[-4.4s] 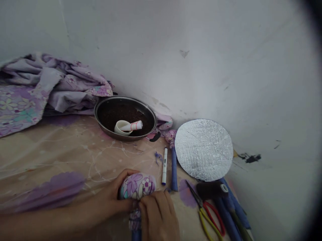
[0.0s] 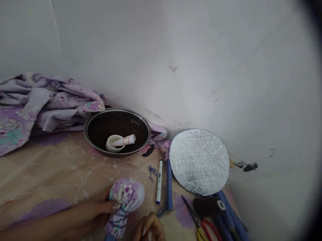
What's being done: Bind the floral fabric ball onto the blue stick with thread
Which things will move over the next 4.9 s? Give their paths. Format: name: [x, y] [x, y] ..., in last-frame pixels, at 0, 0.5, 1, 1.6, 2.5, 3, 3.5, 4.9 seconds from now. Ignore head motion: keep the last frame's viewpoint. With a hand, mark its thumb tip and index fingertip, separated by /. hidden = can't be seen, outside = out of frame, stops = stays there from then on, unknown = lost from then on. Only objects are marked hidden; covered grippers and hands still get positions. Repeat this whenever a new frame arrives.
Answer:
floral fabric ball on a blue stick: [123, 204] [123, 215] [124, 211] [124, 206] [127, 213] [127, 207] [127, 207] [126, 204]
left hand: [120, 208]/[131, 191] [123, 224]/[131, 211] unknown

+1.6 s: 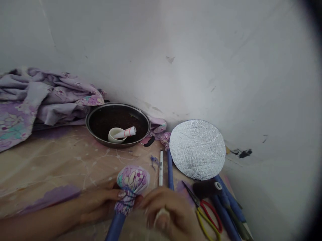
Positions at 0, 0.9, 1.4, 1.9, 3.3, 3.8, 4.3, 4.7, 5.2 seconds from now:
floral fabric ball on a blue stick: [129, 190] [132, 196] [132, 191] [132, 191] [131, 189] [129, 183] [130, 188] stops
left hand: [128, 197]/[136, 185] [127, 202]/[141, 188] [129, 195]/[137, 185] [130, 194]/[138, 186] [127, 193]/[131, 189] [128, 189]/[132, 181] [130, 195]/[137, 182] stops
right hand: [154, 210]/[138, 222] [137, 188]/[140, 170] [156, 180]/[143, 173] [155, 183]/[142, 175] [150, 192]/[134, 197] [142, 212]/[139, 223] [149, 187]/[146, 195] [152, 186]/[148, 190] [149, 174]/[145, 169]

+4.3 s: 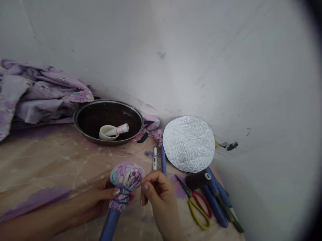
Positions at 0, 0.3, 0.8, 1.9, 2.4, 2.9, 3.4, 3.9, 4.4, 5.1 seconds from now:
left hand: [124, 191]/[131, 179] [123, 190]/[129, 182] [122, 192]/[132, 180] [121, 195]/[132, 177] [118, 196]/[132, 177] [121, 194]/[132, 176] [120, 196]/[132, 176] [122, 197]/[130, 184] [121, 198]/[132, 176] [120, 198]/[130, 180]
right hand: [141, 181]/[140, 190] [144, 179]/[141, 185] [141, 168]/[138, 165] [138, 203]/[129, 206] [138, 200]/[127, 202] [139, 201]/[127, 204] [137, 200]/[127, 203] [139, 203]/[129, 207] [138, 201]/[126, 204] [129, 206]/[123, 206]

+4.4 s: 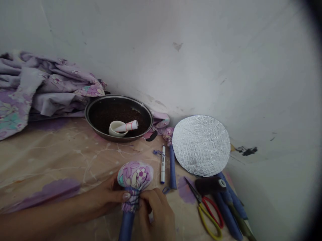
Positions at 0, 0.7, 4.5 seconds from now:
floral fabric ball on a blue stick: [133, 186] [130, 188] [133, 193]
left hand: [130, 198]/[140, 175] [128, 196]/[138, 178] [128, 198]/[138, 185]
right hand: [146, 201]/[134, 204] [137, 204]/[130, 204] [138, 200]/[131, 207]

